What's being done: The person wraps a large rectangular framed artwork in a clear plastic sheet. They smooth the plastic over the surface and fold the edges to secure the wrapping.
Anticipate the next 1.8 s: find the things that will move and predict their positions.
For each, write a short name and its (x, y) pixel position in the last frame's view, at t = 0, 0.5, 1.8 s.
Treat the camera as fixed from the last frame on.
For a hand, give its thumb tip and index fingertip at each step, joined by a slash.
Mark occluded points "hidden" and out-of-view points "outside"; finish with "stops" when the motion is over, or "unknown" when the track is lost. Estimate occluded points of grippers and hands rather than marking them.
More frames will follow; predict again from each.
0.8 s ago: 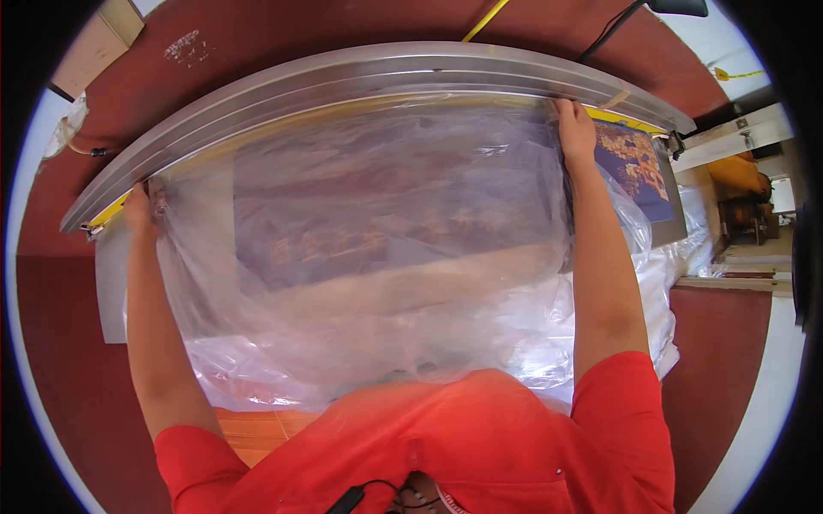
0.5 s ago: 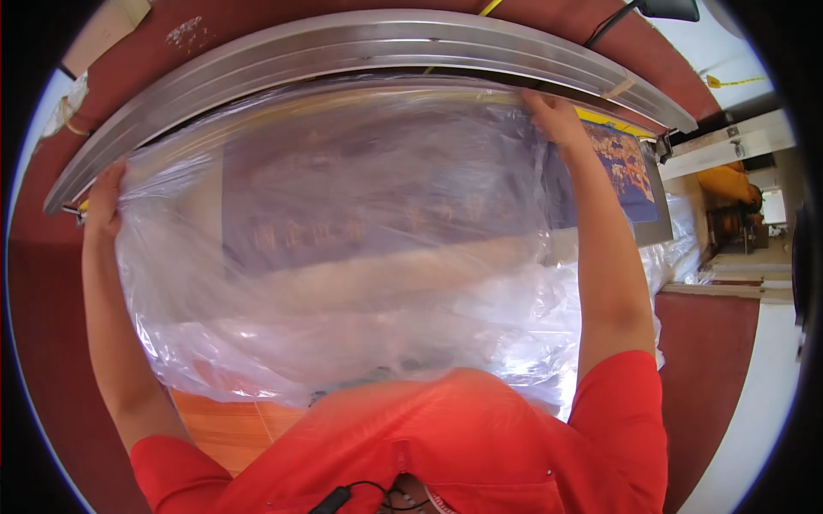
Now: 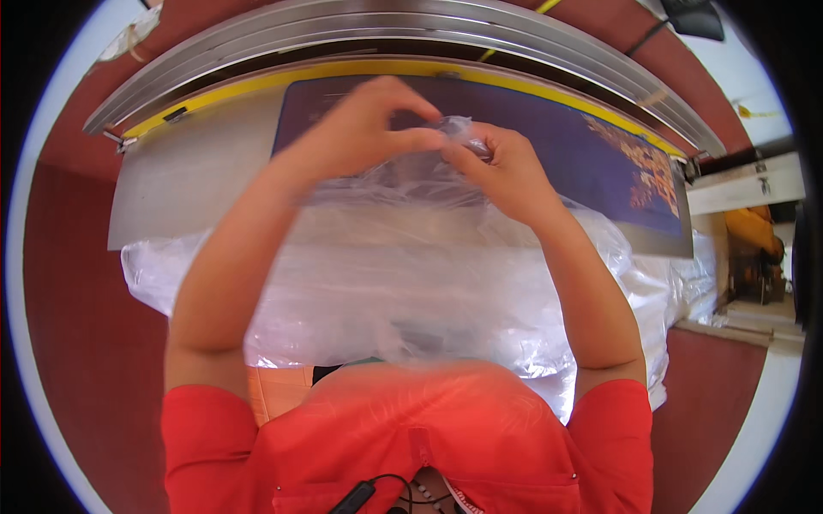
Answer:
clear plastic sheet: (399, 263) (400, 312) (443, 257)
left hand: (411, 132)/(407, 108) (382, 157)/(392, 158) (131, 196)/(127, 201)
right hand: (458, 152)/(466, 154) (426, 229)/(417, 186) (675, 258)/(687, 247)

